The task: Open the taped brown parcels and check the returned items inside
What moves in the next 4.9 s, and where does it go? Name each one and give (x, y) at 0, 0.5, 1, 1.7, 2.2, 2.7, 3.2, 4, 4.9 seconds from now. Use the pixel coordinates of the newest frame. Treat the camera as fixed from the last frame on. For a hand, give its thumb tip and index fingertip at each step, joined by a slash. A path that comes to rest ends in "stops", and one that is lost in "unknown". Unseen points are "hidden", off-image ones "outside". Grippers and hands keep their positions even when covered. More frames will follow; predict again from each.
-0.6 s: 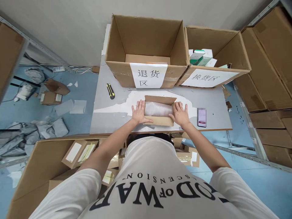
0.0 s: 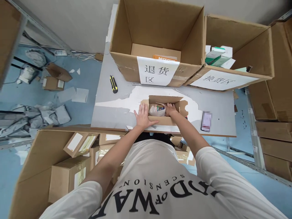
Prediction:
small brown cardboard box with tabbed flaps: (164, 110) (163, 109) (166, 111) (195, 129) stops
white foam wrapping sheet: (157, 109) (158, 111) (163, 108) (179, 108) (186, 112) (187, 123) (122, 107) (134, 120) (134, 120)
flat pink illustrated product pack: (160, 108) (160, 111) (167, 113) (184, 115) (182, 111) (187, 115) (209, 110) (181, 116) (182, 117)
left hand: (157, 121)/(147, 104) (158, 122)/(146, 106) (158, 119)/(146, 104) (174, 122)/(176, 104) (165, 114)/(171, 105) (170, 119)/(176, 111) (121, 113)/(116, 112) (171, 123)/(170, 120) (169, 126)/(166, 121)
right hand: (166, 116)/(164, 105) (165, 112)/(163, 108) (170, 108)/(168, 106) (182, 105)/(178, 105) (199, 115)/(195, 110) (196, 114)/(187, 113) (225, 113)/(222, 110) (202, 111)/(197, 101) (197, 110)/(191, 104)

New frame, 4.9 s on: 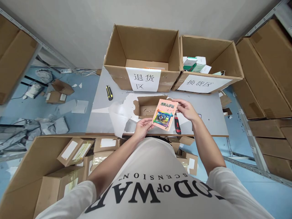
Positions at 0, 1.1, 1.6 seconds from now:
right hand: (175, 106)/(172, 102) (166, 99)/(162, 97) (167, 101)/(165, 100)

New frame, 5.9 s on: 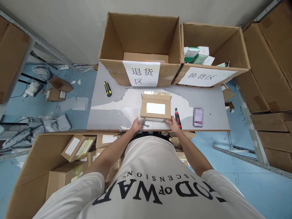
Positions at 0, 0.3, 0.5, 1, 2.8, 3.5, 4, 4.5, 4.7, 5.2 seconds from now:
small brown cardboard box with tabbed flaps: (156, 106) (156, 109) (154, 108) (153, 108) (154, 108) (153, 109) (179, 125) (214, 188) (205, 181) hidden
white foam wrapping sheet: (137, 120) (138, 118) (139, 113) (136, 116) (136, 117) (136, 116) (164, 130) (193, 144) (197, 147) hidden
red and black utility knife: (178, 119) (178, 119) (177, 116) (176, 113) (184, 104) (179, 109) (180, 111) stops
left hand: (145, 123)/(143, 118) (144, 118)/(141, 114) (147, 112)/(141, 110) (146, 112)/(138, 112) (146, 112)/(138, 113) (146, 114)/(141, 113) unknown
right hand: (166, 120)/(167, 116) (170, 112)/(171, 115) (168, 108)/(170, 113) (174, 114)/(177, 113) (190, 113)/(185, 105) (180, 113)/(180, 109) (182, 141)/(182, 137) (204, 199)/(213, 197) (203, 196)/(215, 202) (188, 116)/(192, 109)

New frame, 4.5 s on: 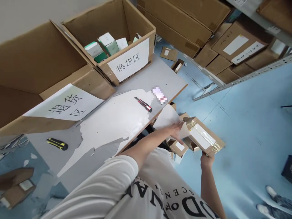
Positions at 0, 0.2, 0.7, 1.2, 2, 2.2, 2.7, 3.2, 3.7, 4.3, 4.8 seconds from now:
small brown cardboard box with tabbed flaps: (202, 137) (195, 138) hidden hidden hidden hidden hidden hidden hidden hidden hidden
taped brown parcel with white labels: (116, 194) (116, 194) (116, 194) (116, 194) (116, 194) (116, 194) (116, 194) (115, 198) outside outside (81, 202)
left hand: (184, 145)/(186, 123) (181, 143)/(181, 121) (116, 137)/(103, 128) (94, 217)/outside outside outside (118, 208)/(121, 202) (116, 213)/(118, 207) outside outside outside
right hand: (202, 150)/(207, 142) (201, 148)/(211, 142) (144, 105)/(144, 95) (94, 147)/(87, 136) outside outside/(85, 213) (110, 194)/(109, 184) (108, 198)/(109, 191) outside outside (84, 193)/(81, 176)

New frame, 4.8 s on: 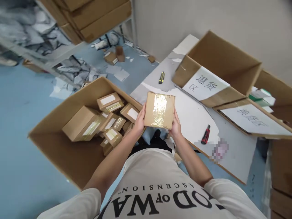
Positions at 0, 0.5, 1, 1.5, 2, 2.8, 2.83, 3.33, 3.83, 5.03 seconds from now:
taped brown parcel with white labels: (160, 110) (201, 114) (200, 114) (201, 115) (199, 116) (195, 117) (194, 116) (193, 116) (193, 117) (191, 114)
left hand: (144, 109)/(146, 102) (193, 107)/(193, 103) (195, 108)/(192, 105) (195, 109)/(191, 106) (186, 124)/(187, 114) (191, 109)/(185, 115) (191, 109)/(185, 115) (190, 106)/(186, 109) (198, 96)/(196, 100) (177, 116)/(176, 111)
right hand: (173, 113)/(174, 106) (214, 121)/(213, 115) (213, 121)/(210, 117) (214, 124)/(211, 120) (197, 131)/(197, 126) (204, 118)/(200, 124) (204, 118)/(200, 124) (207, 122)/(200, 121) (204, 137)/(197, 133) unknown

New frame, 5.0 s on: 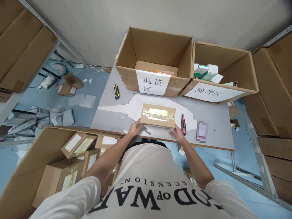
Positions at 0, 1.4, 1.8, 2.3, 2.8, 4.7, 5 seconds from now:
left hand: (144, 126)/(143, 120) (140, 125)/(140, 120) (142, 124)/(143, 122) (143, 117)/(142, 119) (141, 115)/(142, 118) (142, 132)/(142, 127) (142, 127)/(143, 124)

